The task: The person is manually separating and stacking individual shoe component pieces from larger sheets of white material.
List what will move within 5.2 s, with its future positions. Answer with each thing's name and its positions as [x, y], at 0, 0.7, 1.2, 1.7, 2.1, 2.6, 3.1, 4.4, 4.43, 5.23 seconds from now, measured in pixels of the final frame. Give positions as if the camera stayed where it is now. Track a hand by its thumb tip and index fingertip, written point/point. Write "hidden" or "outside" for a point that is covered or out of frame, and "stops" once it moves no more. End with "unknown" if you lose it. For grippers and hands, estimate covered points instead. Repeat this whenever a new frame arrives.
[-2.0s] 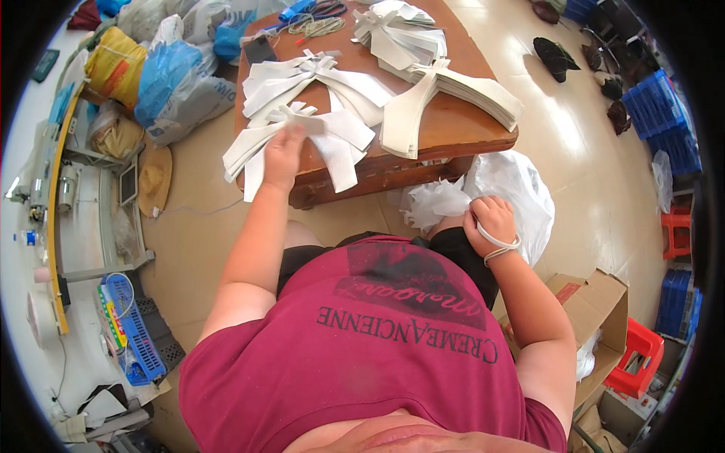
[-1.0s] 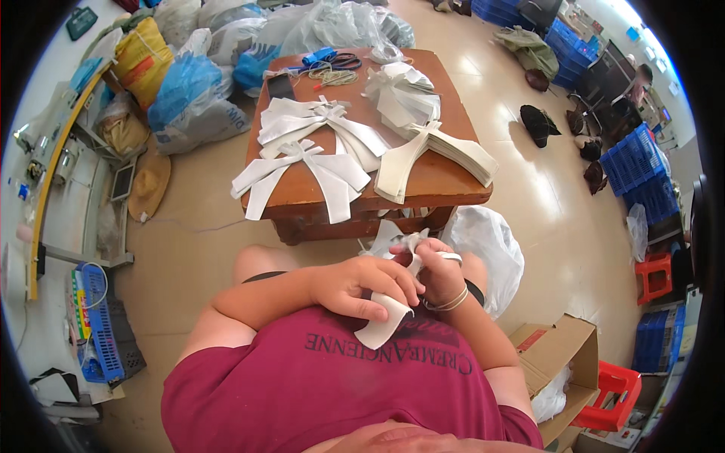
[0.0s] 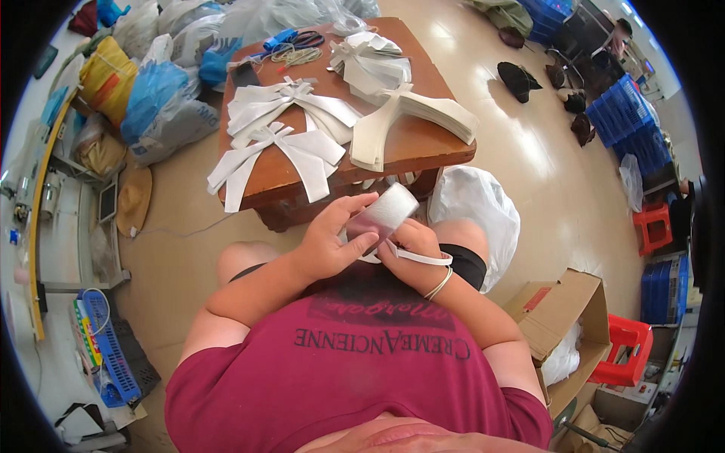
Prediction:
white Y-shaped shoe piece: [383, 217] [349, 215] [373, 226] [381, 241] [381, 242] [380, 239] [377, 241] [363, 247] [363, 246] [165, 180]
bunch of white backing paper strips: [379, 243] [371, 241] [371, 251] [364, 218] [367, 217] [370, 222] [371, 227] hidden hidden [389, 236]
left hand: [372, 239]/[372, 200] [288, 205]/[285, 137] [371, 235]/[376, 199] [367, 241]/[392, 222] [369, 244]/[388, 230] [374, 240]/[384, 229] [373, 235]/[379, 227] [366, 216]/[375, 218] [366, 216]/[375, 219] [73, 169]/[82, 179]
right hand: [381, 242]/[385, 241] [395, 225]/[408, 229] [390, 255]/[393, 253] [401, 240]/[405, 234] [400, 244]/[401, 235] [401, 231]/[408, 199] [395, 245]/[390, 229] [389, 236]/[386, 229] [388, 236]/[386, 229] [425, 238]/[435, 235]

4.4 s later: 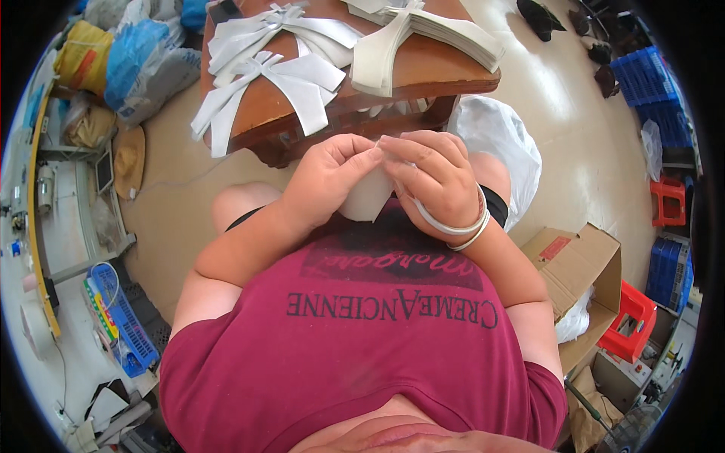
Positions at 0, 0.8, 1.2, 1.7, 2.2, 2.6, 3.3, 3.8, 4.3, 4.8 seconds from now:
white Y-shaped shoe piece: [368, 187] [128, 145] [113, 191] [409, 33] [463, 61] [420, 22] [408, 15] stops
bunch of white backing paper strips: hidden [399, 170] [410, 163] [394, 172] [403, 171] [439, 149] [463, 117] [464, 114] [476, 114] [437, 129]
left hand: [371, 150]/[382, 153] [41, 167]/[51, 173] unknown
right hand: [399, 174]/[397, 166] [441, 175]/[453, 171] [448, 156]/[457, 162] [400, 164]/[421, 156] [430, 142]/[443, 147] [498, 91]/[500, 93] [481, 27]/[491, 27] [477, 31]/[491, 25] [500, 56]/[513, 66] [443, 102]/[455, 107]

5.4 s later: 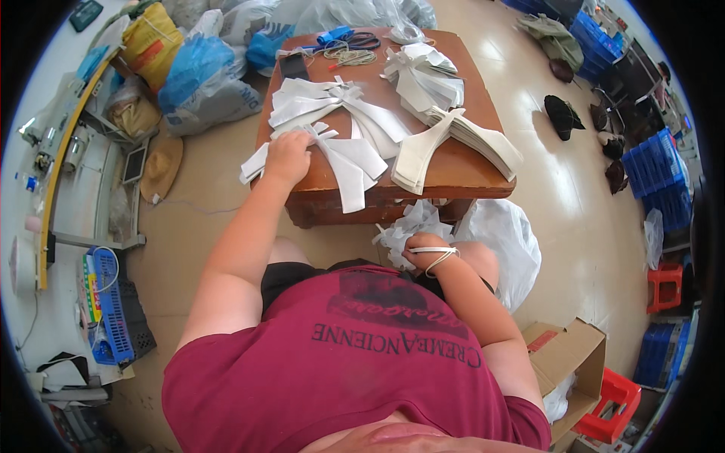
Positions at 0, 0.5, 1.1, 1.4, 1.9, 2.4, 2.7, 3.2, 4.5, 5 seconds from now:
white Y-shaped shoe piece: [317, 138] [311, 136] [318, 141] [315, 142] [308, 141] [146, 124] [412, 243] [401, 306] [404, 318] [379, 279]
bunch of white backing paper strips: [412, 230] [413, 228] [414, 228] [416, 227] [415, 227] [409, 249] [396, 261] [414, 284] hidden [379, 308]
left hand: [307, 151]/[308, 138] [301, 136]/[302, 129] [321, 153]/[336, 146] [309, 181]/[342, 162] [322, 183]/[332, 169] [121, 157]/[110, 120] [391, 348]/[414, 353] [399, 274]/[413, 263] [399, 323]/[421, 298] [383, 271]/[385, 248]
right hand: [404, 253]/[409, 252] [407, 252]/[412, 251] [406, 250]/[412, 250] [404, 252]/[410, 251] [403, 250]/[411, 249] [415, 258]/[430, 259] [428, 228]/[403, 268] [375, 307]/[382, 312] [398, 290]/[386, 290] [397, 295]/[410, 298]

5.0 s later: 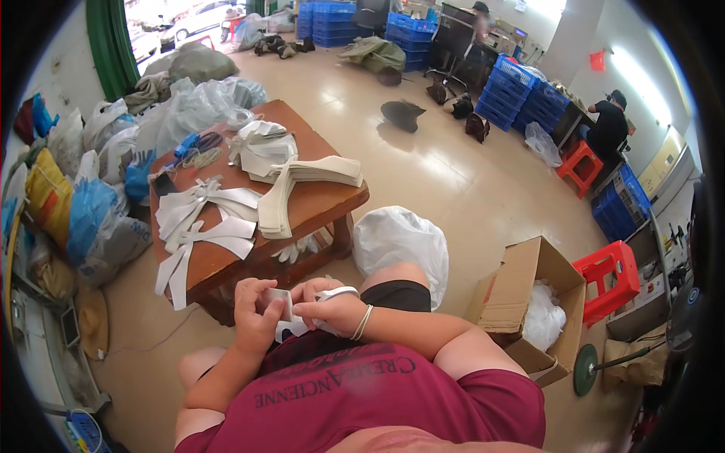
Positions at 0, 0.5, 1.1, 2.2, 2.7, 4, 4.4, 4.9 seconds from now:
white Y-shaped shoe piece: [281, 308] [274, 316] [271, 312] [269, 310] [281, 318] [266, 307] [273, 308] [227, 304]
bunch of white backing paper strips: [292, 328] [291, 333] [286, 331] [284, 327] hidden [288, 327] [293, 329] [310, 312]
left hand: [283, 303]/[274, 284] [274, 309]/[263, 289] [275, 308]/[259, 288] [281, 305]/[263, 291] [297, 325]/[285, 288] [244, 304]/[254, 288] [256, 302]/[265, 289] [125, 303]/[126, 285]
right hand: [298, 309]/[313, 309] [282, 316]/[298, 313] [278, 312]/[295, 310] [282, 311]/[293, 308] [284, 311]/[296, 307] [286, 303]/[295, 308] [288, 311]/[302, 316] [334, 281]/[340, 284]

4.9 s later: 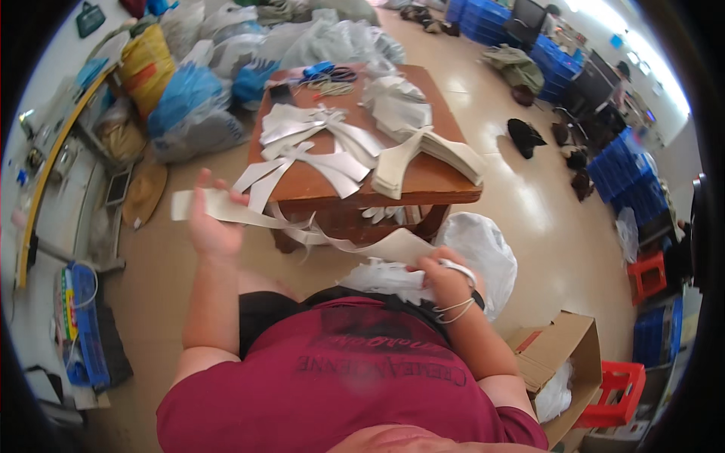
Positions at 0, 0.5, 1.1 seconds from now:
white Y-shaped shoe piece: [312, 236] [400, 262] [398, 260]
left hand: [197, 188]/[208, 171] [182, 156]/[177, 125] [357, 186]/[346, 148]

